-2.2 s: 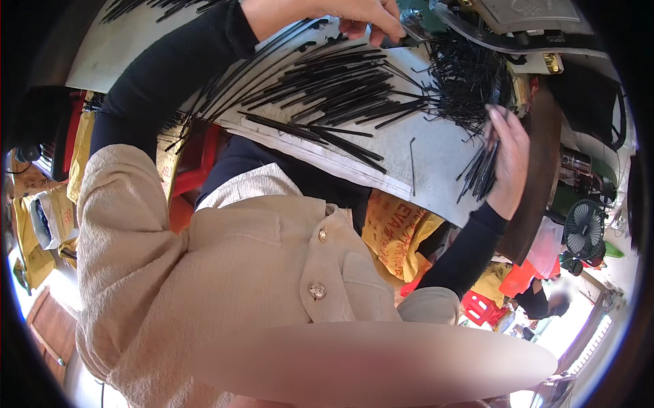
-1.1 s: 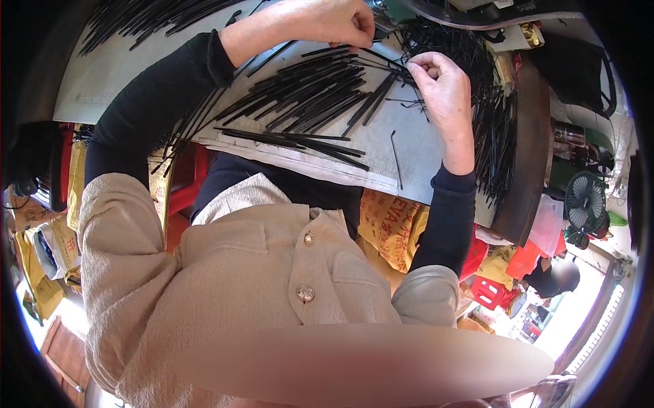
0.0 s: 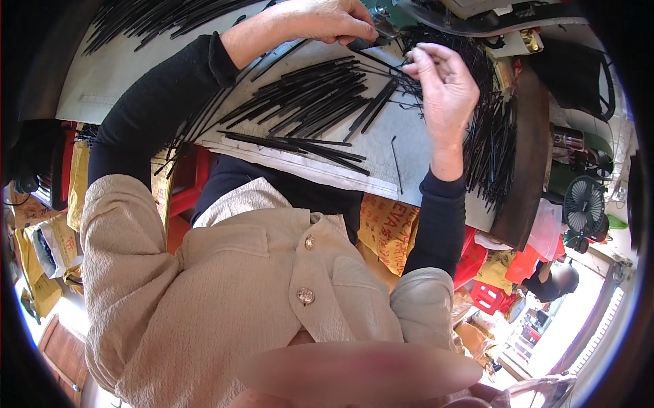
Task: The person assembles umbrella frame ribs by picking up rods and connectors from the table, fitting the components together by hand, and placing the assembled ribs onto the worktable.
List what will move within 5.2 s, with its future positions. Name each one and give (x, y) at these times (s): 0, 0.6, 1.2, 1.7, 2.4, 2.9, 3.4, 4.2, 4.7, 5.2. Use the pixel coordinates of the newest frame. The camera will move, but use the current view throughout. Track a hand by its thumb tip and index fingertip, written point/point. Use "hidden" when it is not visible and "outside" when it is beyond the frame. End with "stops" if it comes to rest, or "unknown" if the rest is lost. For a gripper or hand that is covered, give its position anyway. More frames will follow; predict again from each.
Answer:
short black channel rod: (353, 39) (353, 26) (353, 24) (355, 24) (353, 23) (351, 23) (351, 23) (343, 20) (344, 16) (345, 13)
thin hooked wire: (404, 57) (402, 50) (363, 41) (372, 35) (373, 35) (373, 35) (372, 36) (379, 33) (385, 26) (386, 19)
left hand: (378, 34)/(366, 39) (375, 20)/(363, 33) (378, 15)/(372, 27) (375, 16)/(370, 29) (373, 17)/(364, 31) (370, 17)/(366, 29) (370, 16)/(367, 28) (368, 11)/(370, 23) (368, 11)/(370, 22) (370, 6)/(370, 16)
right hand: (418, 54)/(419, 46) (412, 63)/(412, 57) (362, 52)/(356, 51) (371, 43)/(364, 43) (372, 42)/(366, 45) unknown

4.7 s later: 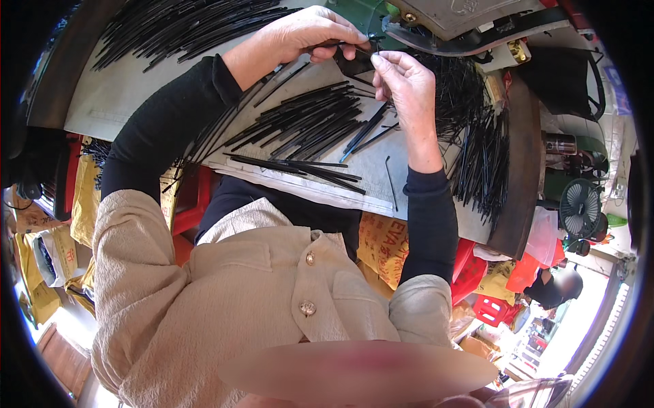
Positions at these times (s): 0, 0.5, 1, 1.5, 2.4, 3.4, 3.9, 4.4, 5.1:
short black channel rod: (339, 43) (341, 39) (340, 38) (338, 36) (393, 83) (384, 117) stops
long black umbrella rib: hidden hidden hidden hidden (264, 24) (303, 66) (308, 63) stops
left hand: (361, 37)/(363, 47) (363, 32)/(363, 42) (363, 33)/(363, 43) (364, 32)/(365, 43) (297, 12)/(290, 4) (359, 43)/(355, 45) stops
right hand: (377, 57)/(372, 58) (378, 49)/(373, 50) (378, 50)/(374, 52) (377, 50)/(372, 53) (416, 54)/(404, 51) (365, 66)/(355, 61) stops

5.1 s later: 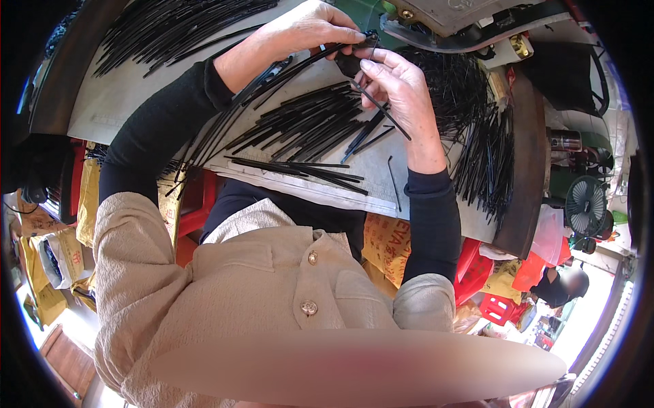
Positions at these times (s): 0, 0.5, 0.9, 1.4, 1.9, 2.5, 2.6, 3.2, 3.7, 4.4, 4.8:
short black channel rod: (385, 114) (386, 114) (369, 103) (345, 77) (375, 68) (385, 58) (386, 57) hidden hidden hidden hidden
long black umbrella rib: (307, 62) (303, 52) (312, 65) (320, 69) (332, 65) (346, 55) (347, 54) (365, 31) (366, 29) (366, 30) (371, 30)
left hand: (359, 38)/(352, 44) (364, 36)/(354, 51) (369, 46)/(360, 53) (351, 69)/(340, 72) (364, 67)/(341, 80) (366, 58)/(345, 67) (367, 58)/(346, 65) (354, 23)/(340, 38) (352, 19)/(341, 35) (354, 23)/(345, 39) (356, 24)/(345, 38)
right hand: (366, 62)/(356, 58) (368, 62)/(357, 58) (357, 69)/(338, 81) (361, 80)/(352, 75) (389, 67)/(377, 62) (402, 59)/(391, 50) (404, 59)/(393, 51) (417, 53)/(411, 47) (419, 52)/(414, 48) (417, 51)/(411, 46) (422, 56)/(418, 50)

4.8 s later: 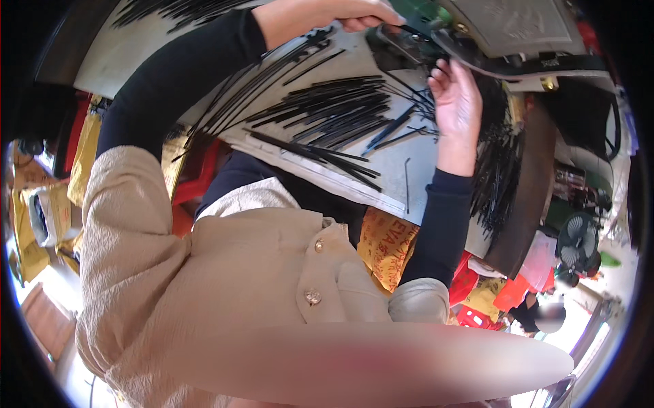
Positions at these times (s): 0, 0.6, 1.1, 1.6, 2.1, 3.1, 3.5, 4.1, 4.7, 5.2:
long black umbrella rib: (411, 31) (397, 29) (403, 31) (401, 32) (400, 31) (402, 31) stops
thin hooked wire: hidden hidden (407, 80) (420, 62) (424, 58) (426, 57) (429, 55) (429, 53) (430, 52) hidden
right hand: (454, 66)/(450, 59) (442, 83)/(445, 80) (400, 94)/(405, 88) (419, 75)/(420, 66) (426, 68)/(429, 59) (427, 67)/(429, 58) (431, 64)/(435, 56) (431, 63)/(434, 55) (432, 62)/(436, 54) (446, 76)/(444, 70)

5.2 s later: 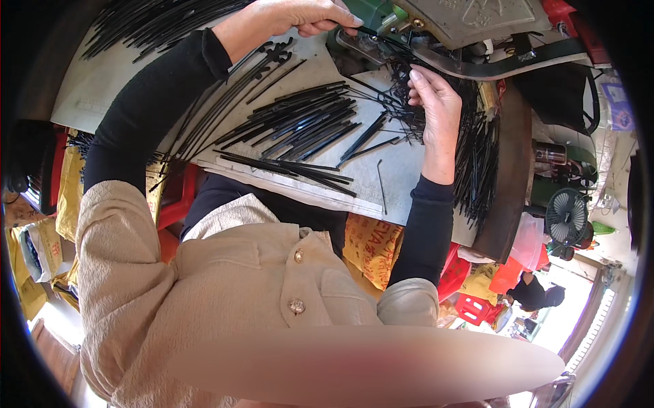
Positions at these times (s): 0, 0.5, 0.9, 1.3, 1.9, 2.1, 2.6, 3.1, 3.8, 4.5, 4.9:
long black umbrella rib: (368, 31) (360, 51) (354, 69) (355, 78) (352, 79) (351, 82) (367, 92) (379, 123) (372, 123) (363, 123) (352, 120)
thin black rod with connector: hidden hidden hidden hidden hidden hidden hidden hidden (223, 67) (221, 72) (281, 69)
left hand: (358, 23)/(346, 35) (356, 39)/(340, 48) (350, 58)/(333, 66) (349, 66)/(333, 74) (348, 68)/(332, 78) (347, 70)/(330, 80) (366, 81)/(348, 96) (306, 27)/(294, 32) (249, 32)/(242, 30) (284, 27)/(281, 22) (358, 33)/(355, 41)
right hand: (413, 73)/(411, 67) (417, 82)/(432, 67) (420, 82)/(457, 58) (448, 74)/(482, 56) (522, 52)/(550, 44) (476, 50)/(515, 43) (372, 105)/(377, 86) (381, 106)/(371, 97) (374, 100)/(364, 90) (365, 98)/(354, 84) (353, 95)/(344, 81)

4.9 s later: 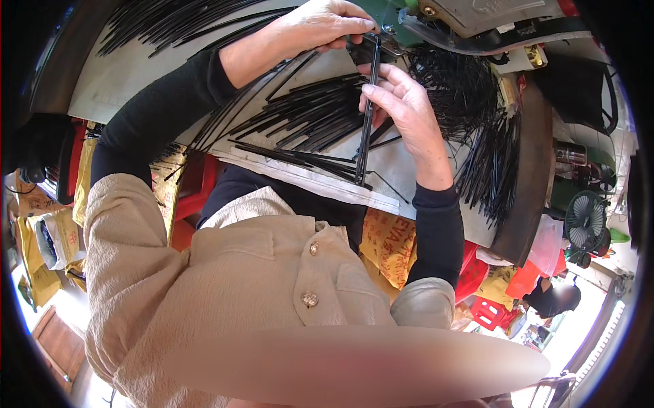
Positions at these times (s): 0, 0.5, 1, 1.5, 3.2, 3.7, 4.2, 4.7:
long black umbrella rib: (368, 112) (365, 109) (365, 109) (373, 100) (377, 111) (378, 108) (388, 113) (479, 160)
thin black rod with connector: (296, 61) (294, 67) (295, 64) (308, 57) (334, 75) (329, 73) hidden hidden
left hand: (371, 24)/(370, 33) (369, 34)/(373, 31) (370, 31)/(376, 30) (387, 23)/(387, 28) (390, 30)/(374, 48) (388, 30)/(371, 46) (395, 31)/(363, 47) (305, 62)/(299, 56)
right hand: (368, 86)/(360, 73) (367, 80)/(358, 66) (368, 79)/(358, 66) (382, 65)/(370, 55) (387, 51)/(381, 48) (389, 46)/(378, 50) (400, 59)/(392, 60) (485, 119)/(483, 116)

